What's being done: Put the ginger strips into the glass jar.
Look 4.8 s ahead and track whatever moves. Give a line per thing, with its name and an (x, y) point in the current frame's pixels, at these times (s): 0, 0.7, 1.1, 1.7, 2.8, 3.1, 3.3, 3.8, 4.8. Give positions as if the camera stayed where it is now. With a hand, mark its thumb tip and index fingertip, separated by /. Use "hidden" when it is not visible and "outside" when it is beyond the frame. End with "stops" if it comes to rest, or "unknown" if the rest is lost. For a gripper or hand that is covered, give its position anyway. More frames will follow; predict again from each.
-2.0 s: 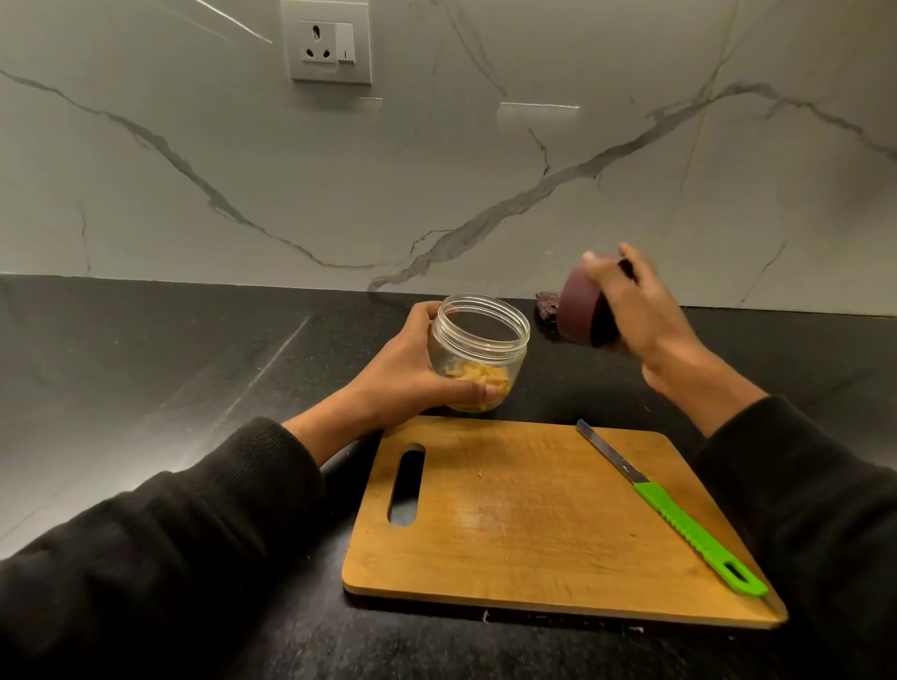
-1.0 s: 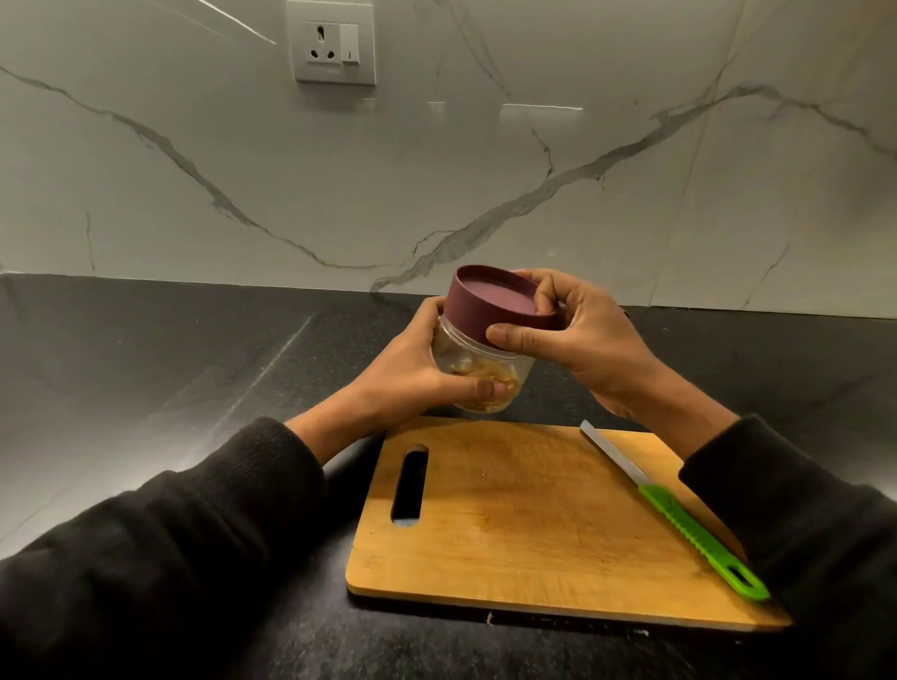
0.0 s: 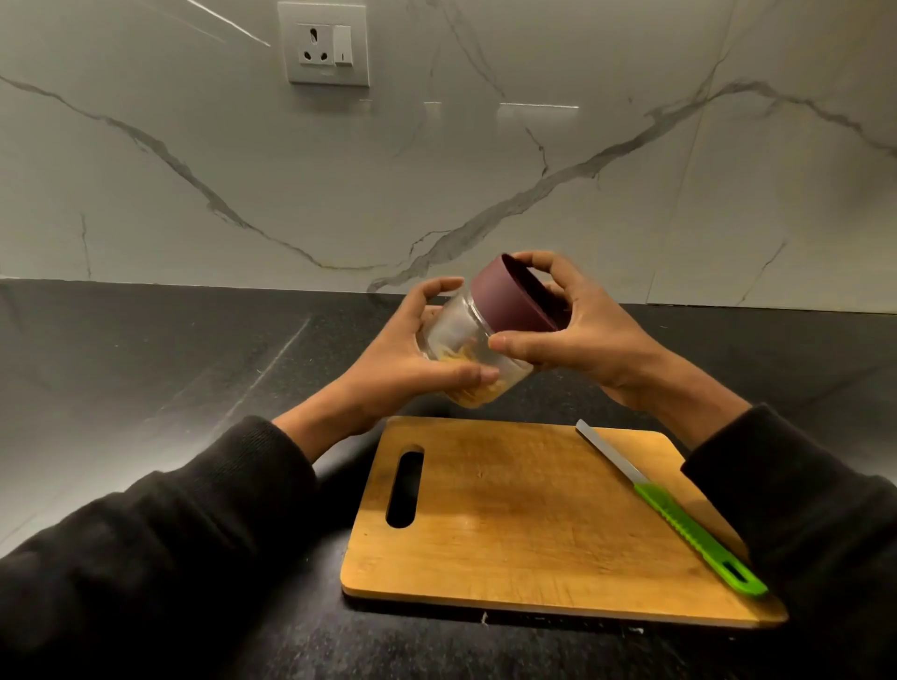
clear glass jar with ginger strips: (478, 348) (464, 339) (461, 341) (467, 352) (471, 326) (471, 332) (475, 333) (467, 335) (469, 344)
maroon jar lid: (519, 299) (519, 310) (520, 318) (523, 322) (538, 314) (531, 312) (534, 309) (524, 311) (530, 328)
left hand: (489, 376)/(463, 283) (472, 328)/(468, 301) (473, 335)/(461, 302) (474, 319)/(490, 321) (499, 351)/(460, 276) (498, 340)/(464, 282) (499, 329)/(475, 292) (477, 322)/(475, 308) (490, 330)/(476, 313)
right hand: (498, 345)/(507, 255) (510, 312)/(504, 250) (509, 305)/(498, 255) (499, 333)/(500, 261) (513, 281)/(503, 271) (501, 293)/(506, 263) (504, 319)/(507, 248) (527, 321)/(514, 237) (549, 281)/(515, 249)

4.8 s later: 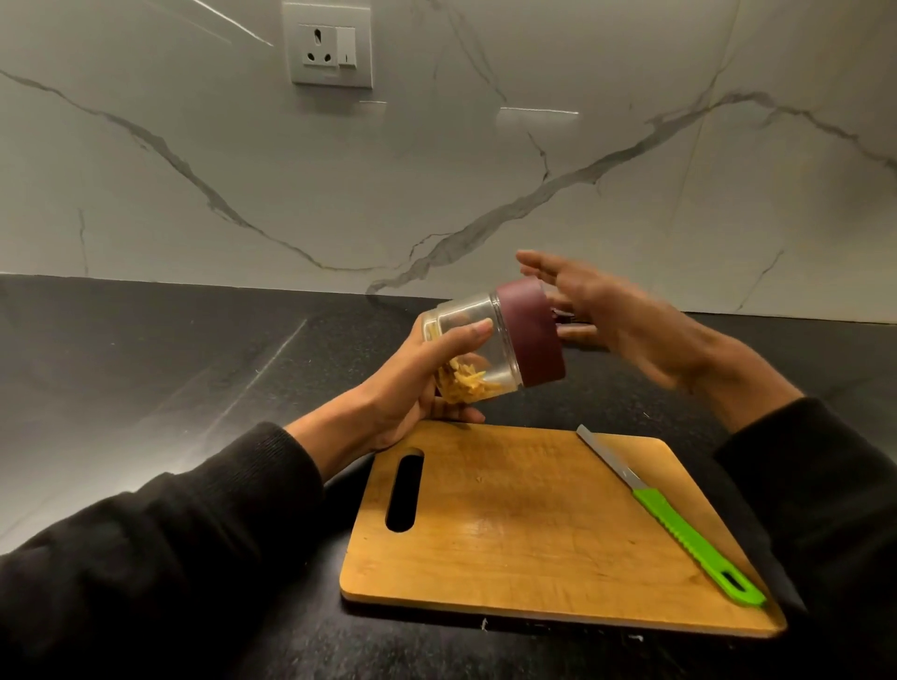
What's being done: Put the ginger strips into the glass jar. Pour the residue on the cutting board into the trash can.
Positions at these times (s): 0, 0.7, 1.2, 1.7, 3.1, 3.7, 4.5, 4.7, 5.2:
clear glass jar with ginger strips: (469, 348) (472, 349) (473, 346) (482, 345) (490, 356) stops
maroon jar lid: (531, 332) (529, 333) (534, 328) (513, 301) (494, 311) stops
wooden cutting board: (542, 523) (542, 523) (542, 523) (542, 523) (542, 523) (542, 523) (549, 533) (561, 546) outside
green-handled knife: (669, 516) (669, 516) (669, 516) (669, 516) (669, 516) (669, 516) (686, 533) (699, 542) outside
left hand: (492, 335)/(477, 317) (496, 333)/(478, 315) (488, 322)/(486, 315) (494, 357)/(459, 319) (476, 364)/(463, 364) (469, 365)/(453, 371) (411, 521)/(380, 517) (424, 541)/(395, 518) outside
right hand: (552, 287)/(517, 254) (547, 293)/(525, 253) (516, 300)/(519, 284) (505, 321)/(531, 277) (512, 362)/(546, 281) (557, 403)/(564, 345) (711, 551)/(707, 543) (741, 559)/(724, 542) outside

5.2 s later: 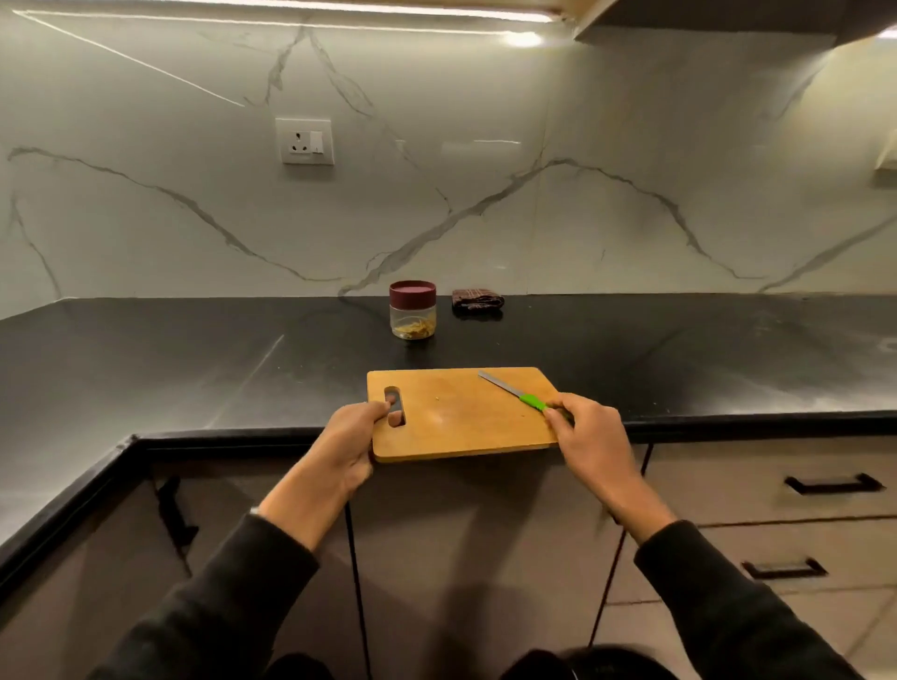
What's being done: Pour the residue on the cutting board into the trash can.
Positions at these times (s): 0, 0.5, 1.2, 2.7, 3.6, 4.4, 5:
wooden cutting board: (467, 411) (641, 635) outside outside outside (651, 506) (413, 396)
green-handled knife: (527, 398) (723, 628) outside outside outside (689, 526) (421, 399)
left hand: (392, 404)/(402, 405) (559, 624)/(567, 602) outside outside (605, 661)/(607, 639) (534, 478)/(543, 472) (317, 384)/(323, 384)
right hand: (548, 406)/(548, 397) (764, 676)/(753, 634) outside outside outside (690, 516)/(692, 513) (430, 394)/(438, 397)

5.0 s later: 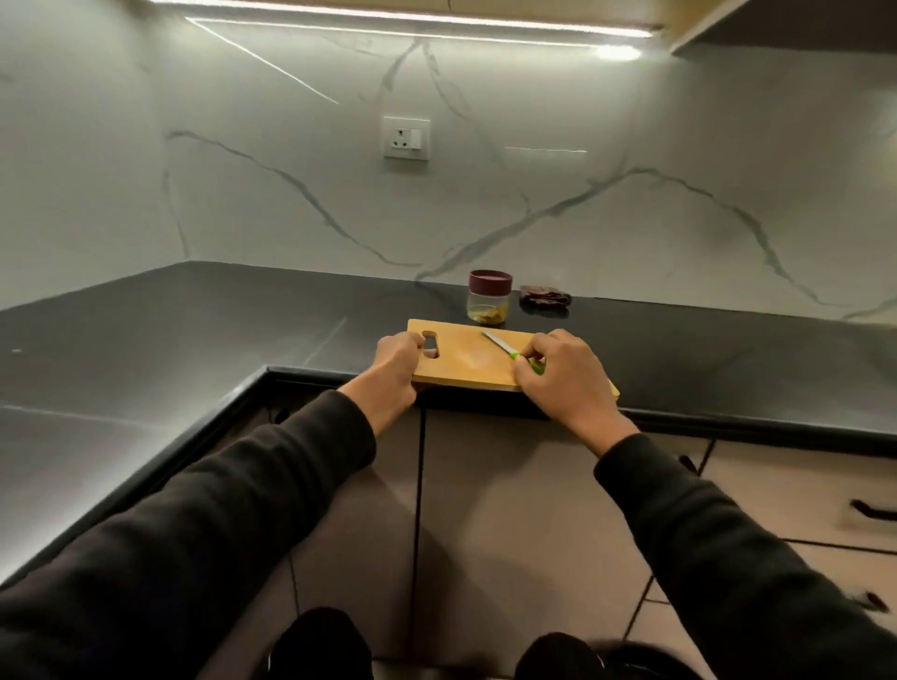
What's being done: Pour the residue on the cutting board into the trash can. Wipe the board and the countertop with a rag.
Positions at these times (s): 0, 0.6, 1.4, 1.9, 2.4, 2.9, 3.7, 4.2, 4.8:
wooden cutting board: (502, 359) (418, 344) (443, 349) stops
green-handled knife: (517, 356) (424, 336) (444, 337) (448, 326) (463, 310) stops
left hand: (422, 339)/(423, 342) (353, 327)/(361, 336) (385, 340)/(374, 351) (395, 332)/(376, 336) (399, 336)/(375, 337) (401, 339)/(373, 334) (544, 288)/(540, 277) (554, 288)/(540, 271) (549, 302)/(528, 294)
right hand: (518, 358)/(523, 362) (428, 343)/(436, 345) (446, 347)/(454, 348) (446, 348)/(452, 338) (446, 353)/(452, 349) (445, 342)/(450, 341) (543, 298)/(554, 284) (561, 290)/(571, 279) (553, 298)/(559, 290)

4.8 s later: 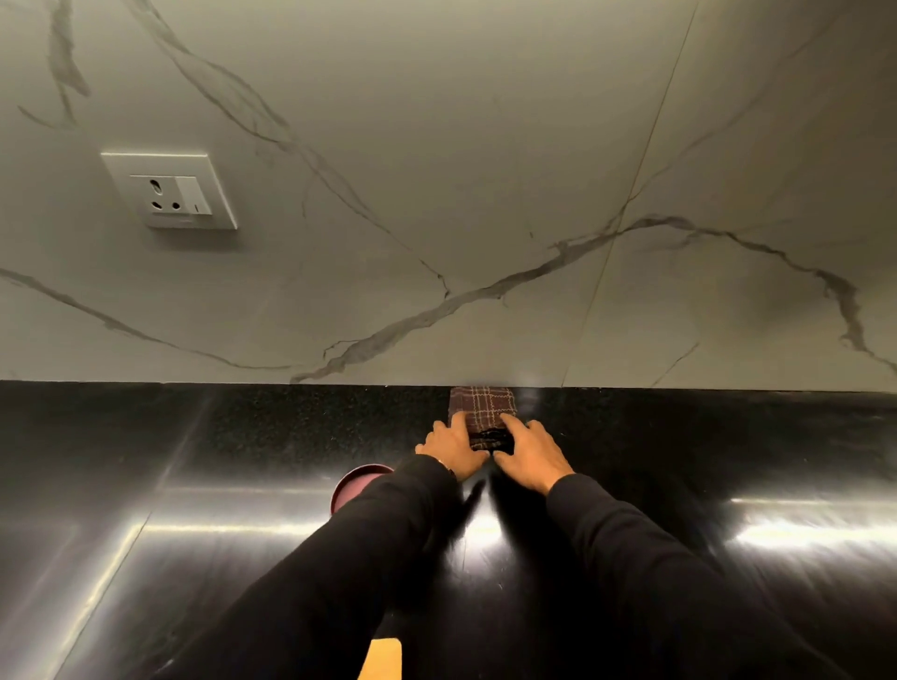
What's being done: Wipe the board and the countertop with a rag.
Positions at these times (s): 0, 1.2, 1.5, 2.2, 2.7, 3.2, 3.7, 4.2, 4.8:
green-handled knife: outside outside outside outside outside (444, 654) (425, 561) (370, 506) (366, 520)
brown checked rag: (484, 416) (495, 535) (435, 599) (246, 663) (232, 658) (283, 657) (282, 658) (283, 670) outside
left hand: (488, 452)/(460, 418) (475, 523)/(475, 529) (402, 589)/(431, 602) outside/(223, 655) outside/(205, 655) outside/(257, 647) (249, 679)/(254, 649) outside/(256, 659) outside/(287, 672)
right hand: (493, 454)/(506, 415) (514, 566)/(534, 560) (456, 645)/(474, 640) outside outside (460, 643)/(457, 637) (435, 551)/(433, 541) (364, 511)/(360, 493) outside

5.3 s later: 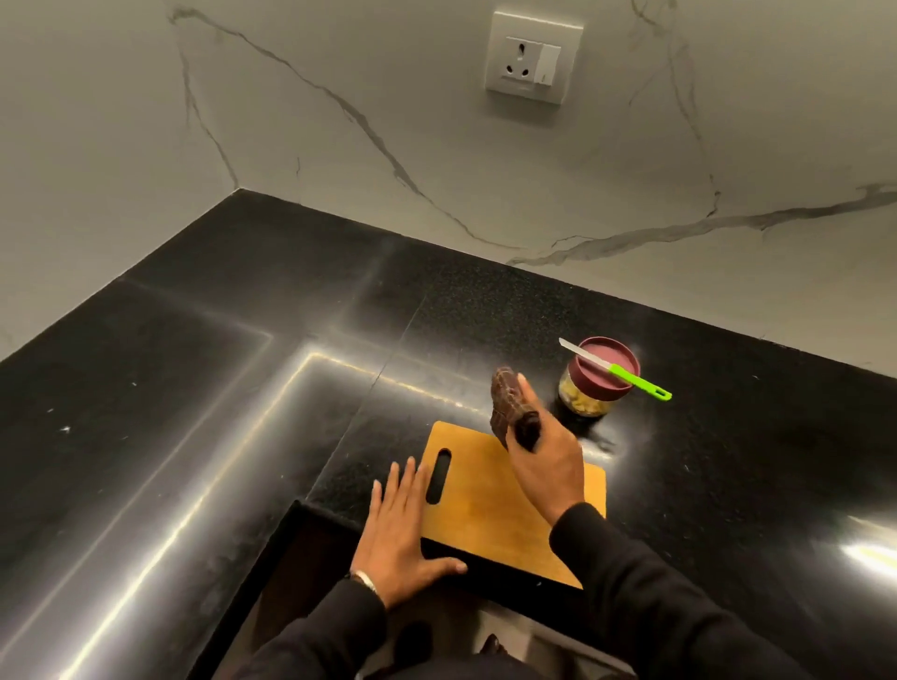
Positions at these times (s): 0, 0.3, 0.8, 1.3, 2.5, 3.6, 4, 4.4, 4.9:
wooden cutting board: (507, 502) (507, 502) (507, 502) (507, 502) (507, 502) (507, 502) (523, 489) stops
brown checked rag: (513, 409) (469, 429) (451, 496) (464, 526) (578, 496) (571, 489) (585, 522) (575, 518) (473, 483)
left hand: (470, 561)/(417, 459) (474, 537)/(418, 446) (472, 528)/(421, 446) (453, 531)/(448, 473) (470, 544)/(447, 507) (473, 542)/(446, 506) (473, 541)/(447, 504) (473, 541)/(449, 503) (474, 536)/(448, 492)
right hand: (508, 430)/(522, 384) (485, 448)/(465, 399) (459, 528)/(432, 471) (489, 547)/(443, 510) (593, 520)/(574, 462) (573, 510)/(564, 450) (596, 564)/(575, 491) (590, 557)/(564, 487) (493, 516)/(454, 466)

